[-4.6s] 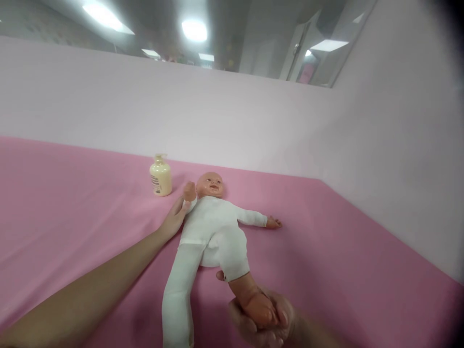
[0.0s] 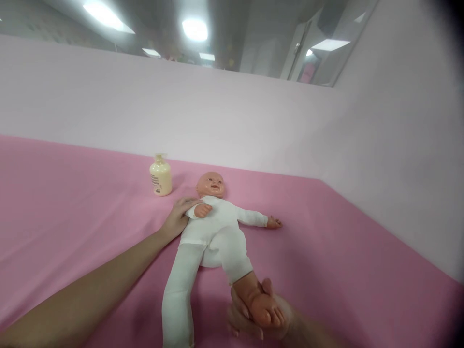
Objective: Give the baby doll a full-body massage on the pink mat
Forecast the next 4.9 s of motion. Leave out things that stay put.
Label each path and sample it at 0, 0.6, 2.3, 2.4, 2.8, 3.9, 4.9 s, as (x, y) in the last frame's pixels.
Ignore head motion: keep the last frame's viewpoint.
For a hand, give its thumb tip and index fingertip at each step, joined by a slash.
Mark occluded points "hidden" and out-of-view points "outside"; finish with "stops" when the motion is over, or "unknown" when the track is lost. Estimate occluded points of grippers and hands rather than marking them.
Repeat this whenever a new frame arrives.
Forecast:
left hand: (191, 212)/(201, 202) (188, 213)/(202, 203) (189, 208)/(195, 201) (187, 211)/(199, 203) (185, 214)/(201, 204) (185, 200)/(182, 193) (192, 210)/(197, 200)

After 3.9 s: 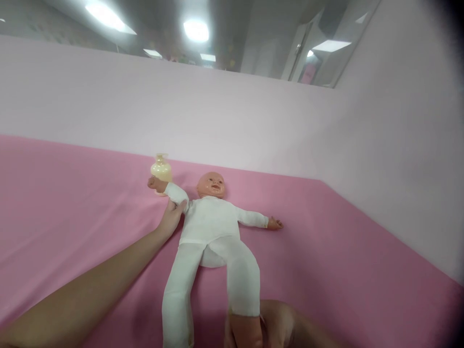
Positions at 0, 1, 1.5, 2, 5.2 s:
left hand: (186, 200)/(183, 193) (193, 210)/(198, 200) (183, 199)/(180, 192) (194, 207)/(195, 201) (189, 213)/(202, 204)
right hand: outside (264, 274)/(238, 312) unknown

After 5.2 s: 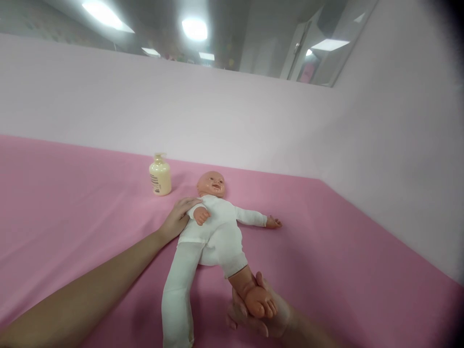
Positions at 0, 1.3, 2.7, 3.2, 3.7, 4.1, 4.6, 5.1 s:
left hand: (188, 212)/(201, 203) (192, 210)/(200, 200) (189, 211)/(200, 201) (191, 211)/(200, 201) (193, 207)/(196, 198) (185, 200)/(183, 192) (188, 213)/(204, 204) (188, 213)/(204, 204)
right hand: (246, 281)/(252, 309) (247, 301)/(241, 332) (263, 296)/(251, 317) (252, 260)/(253, 319) unknown

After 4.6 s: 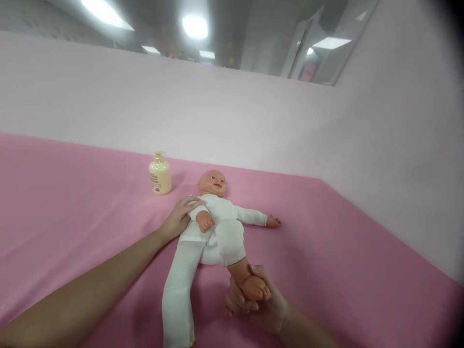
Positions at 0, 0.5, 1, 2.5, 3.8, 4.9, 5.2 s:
right hand: (249, 263)/(247, 304) (251, 249)/(246, 297) (256, 250)/(247, 299) (246, 275)/(243, 314) (250, 268)/(244, 308) (252, 253)/(242, 297) (254, 253)/(245, 308)

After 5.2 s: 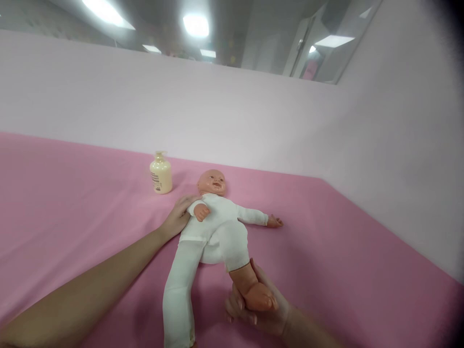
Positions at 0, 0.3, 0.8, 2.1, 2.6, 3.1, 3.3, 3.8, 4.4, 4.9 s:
left hand: (191, 210)/(201, 199) (190, 201)/(190, 192) (187, 199)/(185, 189) (175, 192)/(175, 186) (195, 208)/(200, 199) (195, 212)/(206, 203) (195, 212)/(206, 203) (194, 205)/(197, 195) (180, 194)/(188, 190) (199, 214)/(203, 199)
right hand: (254, 253)/(245, 308) (251, 260)/(243, 319) unknown

